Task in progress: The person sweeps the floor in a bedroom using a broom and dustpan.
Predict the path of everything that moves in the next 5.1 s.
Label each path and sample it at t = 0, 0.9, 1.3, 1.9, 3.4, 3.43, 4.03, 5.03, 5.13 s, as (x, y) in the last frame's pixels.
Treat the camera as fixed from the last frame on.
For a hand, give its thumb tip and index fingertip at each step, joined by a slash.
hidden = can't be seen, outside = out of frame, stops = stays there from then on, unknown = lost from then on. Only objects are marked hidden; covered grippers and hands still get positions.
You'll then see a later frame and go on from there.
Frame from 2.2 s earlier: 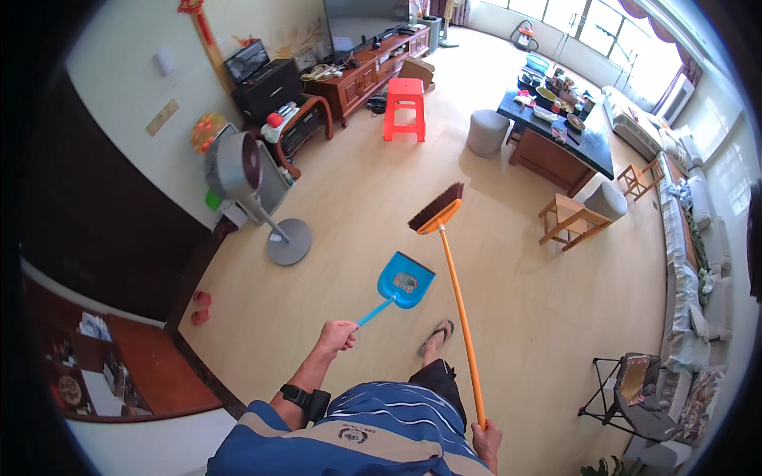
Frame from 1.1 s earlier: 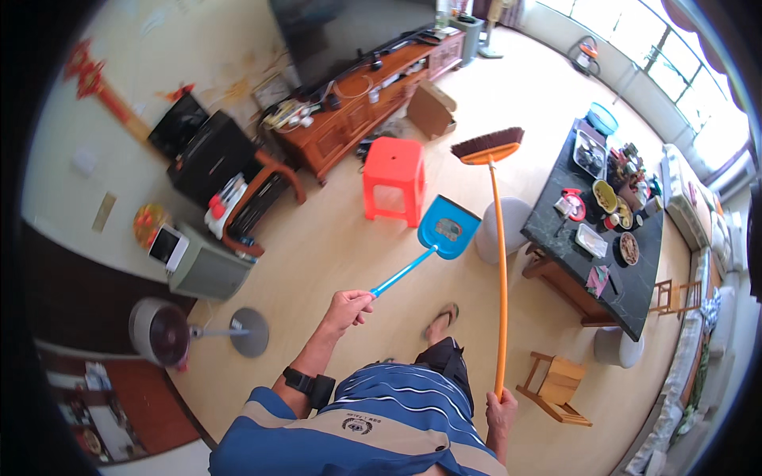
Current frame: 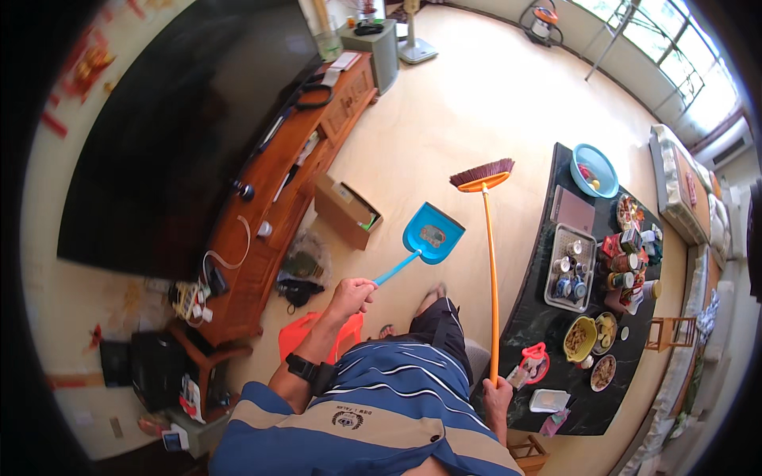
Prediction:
orange broom with dark bristles: (493, 271) (532, 99) (527, 68) (511, 18) outside outside outside outside outside
blue long-handled dustpan: (423, 248) (456, 67) (470, 37) (464, 2) outside outside outside outside outside
left hand: (370, 283)/(376, 284) (438, 90)/(439, 94) (450, 41)/(450, 44) (456, 8)/(458, 10) outside outside outside outside outside
right hand: (487, 377)/(487, 380) (543, 145)/(543, 148) (536, 92)/(537, 94) (526, 32)/(527, 34) outside outside outside outside outside

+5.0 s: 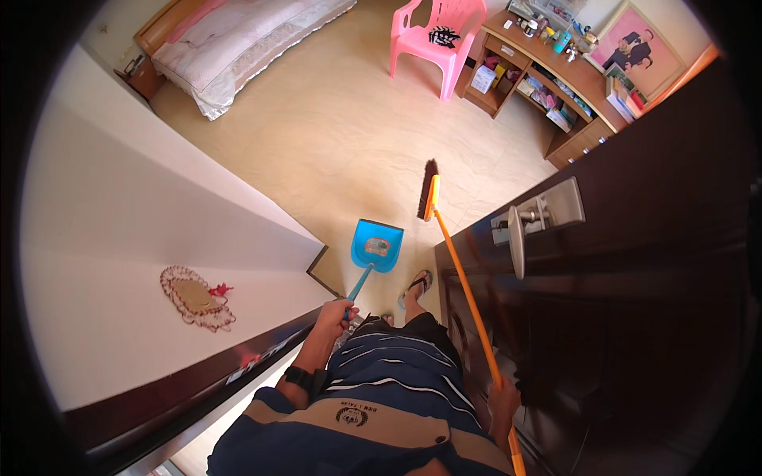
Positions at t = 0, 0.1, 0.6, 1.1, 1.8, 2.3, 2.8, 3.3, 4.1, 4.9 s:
orange broom with dark bristles: (469, 297) (471, 289) (465, 259) (426, 213) (525, 182) (514, 196) (430, 167) (457, 192) (493, 169) (439, 150)
blue long-handled dustpan: (373, 261) (370, 250) (342, 193) (330, 126) (422, 91) (460, 89) (476, 99) (473, 93) (465, 89) (451, 81)
left hand: (351, 300)/(353, 304) (349, 287)/(351, 290) (316, 227)/(317, 229) (289, 142)/(289, 145) (364, 71)/(365, 77) (411, 56)/(410, 62) (443, 65)/(440, 69) (449, 56)/(445, 60) (438, 47)/(435, 52) (413, 40)/(410, 46)
right hand: (493, 384)/(499, 380) (489, 382)/(497, 377) (462, 368)/(465, 366) (361, 283)/(355, 287) (496, 212)/(490, 216) (469, 214)/(464, 216) (359, 137)/(357, 138) (411, 179)/(408, 178) (443, 167)/(441, 172) (367, 158)/(363, 166)

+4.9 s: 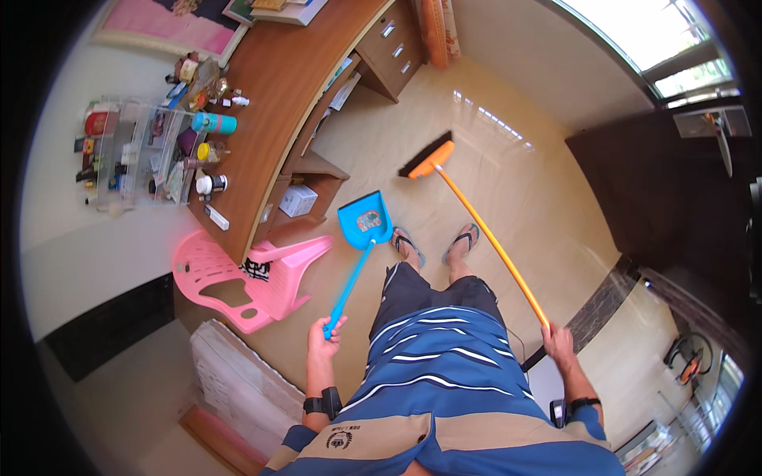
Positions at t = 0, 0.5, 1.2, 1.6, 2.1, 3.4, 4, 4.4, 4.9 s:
orange broom with dark bristles: (488, 233) (417, 165) (416, 166) (463, 214) (389, 173) (477, 193) (496, 270) (393, 248) (433, 294)
blue long-handled dustpan: (371, 238) (379, 230) (378, 229) (377, 228) (376, 233) (382, 242) (364, 274) (355, 304) (349, 313)
left hand: (327, 314)/(337, 313) (299, 311)/(310, 314) (305, 308)/(316, 310) (305, 301)/(316, 303) (297, 311)/(308, 314) (326, 310)/(338, 310) (330, 333)/(338, 332) (329, 352)/(338, 350) (331, 363)/(338, 362)
right hand: (545, 325)/(547, 324) (433, 181)/(438, 185) (438, 192)/(439, 193) (514, 303)/(516, 298) (414, 211)/(418, 207) (531, 260)/(531, 254) (544, 351)/(546, 345) (456, 295)/(459, 289) (477, 330)/(483, 320)

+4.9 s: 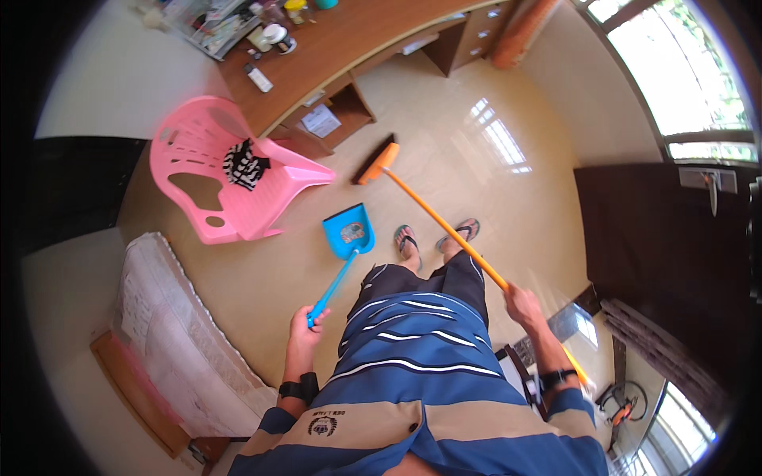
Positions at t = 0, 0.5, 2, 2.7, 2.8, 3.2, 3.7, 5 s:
orange broom with dark bristles: (464, 244) (509, 257) (530, 309) (517, 309) (511, 315) (517, 278) (493, 301) (527, 298)
blue long-handled dustpan: (355, 246) (368, 247) (455, 222) (477, 198) (476, 192) (486, 182) (520, 181) (539, 190)
left hand: (312, 303)/(320, 304) (319, 298)/(328, 300) (381, 243)/(386, 249) (403, 190)/(408, 198) (406, 182)/(410, 190) (435, 151)/(436, 162) (470, 154)/(469, 164) (494, 155)/(492, 161)
right hand: (505, 289)/(507, 283) (544, 298)/(544, 296) (517, 393)/(513, 391) (483, 375)/(474, 378) (473, 390)/(464, 393) (481, 360)/(477, 361) (458, 381)/(457, 381) (490, 387)/(486, 386)

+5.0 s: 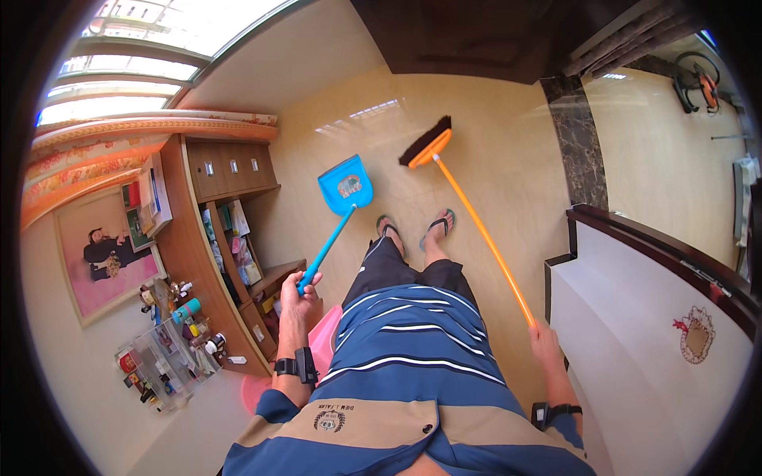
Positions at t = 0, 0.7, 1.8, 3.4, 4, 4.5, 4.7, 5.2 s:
orange broom with dark bristles: (481, 226) (369, 154) (481, 244) (603, 148) (592, 145) (603, 225) (596, 211) (583, 239)
blue long-handled dustpan: (352, 202) (325, 249) (328, 225) (502, 119) (482, 133) (469, 128) (471, 135) (478, 131)
left hand: (300, 269)/(306, 269) (289, 310)/(297, 309) (287, 266)/(295, 262) (413, 121)/(416, 124) (402, 121)/(403, 127) (392, 136)/(395, 140) (390, 134)/(395, 137) (399, 128)/(402, 132)
right hand: (533, 326)/(534, 322) (414, 184)/(418, 185) (511, 334)/(511, 338) (607, 211)/(608, 215) (595, 214)/(595, 217) (614, 289)/(611, 294) (613, 258)/(608, 264) (584, 294)/(575, 302)

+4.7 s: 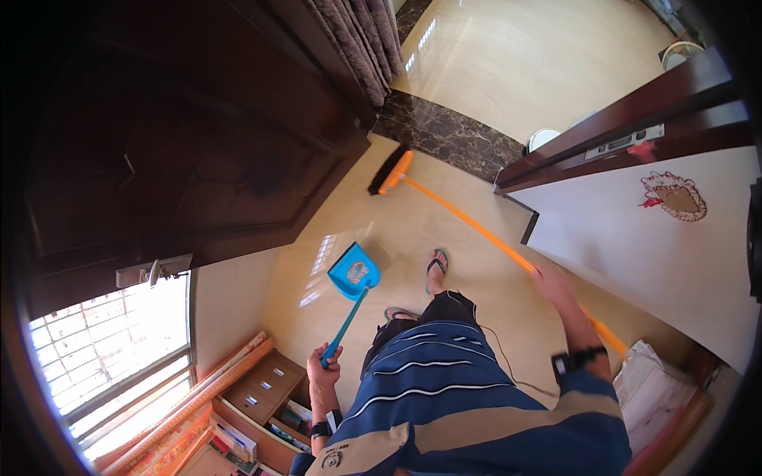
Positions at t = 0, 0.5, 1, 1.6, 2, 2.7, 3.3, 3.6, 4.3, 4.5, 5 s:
orange broom with dark bristles: (494, 242) (504, 261) (495, 282) (502, 320) (494, 324) (457, 344) (416, 320) (408, 349) (424, 350) (395, 375) (493, 351)
blue long-handled dustpan: (363, 284) (365, 276) (366, 280) (352, 315) (351, 310) (356, 245) (335, 230) (331, 236) (350, 256) (360, 259) (384, 281)
left hand: (322, 345)/(326, 341) (322, 335)/(326, 332) (315, 324)/(320, 323) (308, 347)/(312, 344) (309, 336)/(314, 334) (296, 289)/(303, 283) (281, 258)/(289, 257) (278, 258)/(286, 257) (281, 261)/(288, 258) (289, 257)/(297, 255) (296, 271)/(305, 269)
right hand: (533, 269)/(534, 270) (533, 303)/(531, 311) (515, 352)/(513, 358) (497, 376)/(492, 382) (486, 385)/(482, 384) (444, 421)/(445, 419) (403, 390)/(405, 393) (381, 423)/(381, 424) (388, 400)/(385, 403) (354, 427)/(352, 426) (465, 368)/(460, 367)

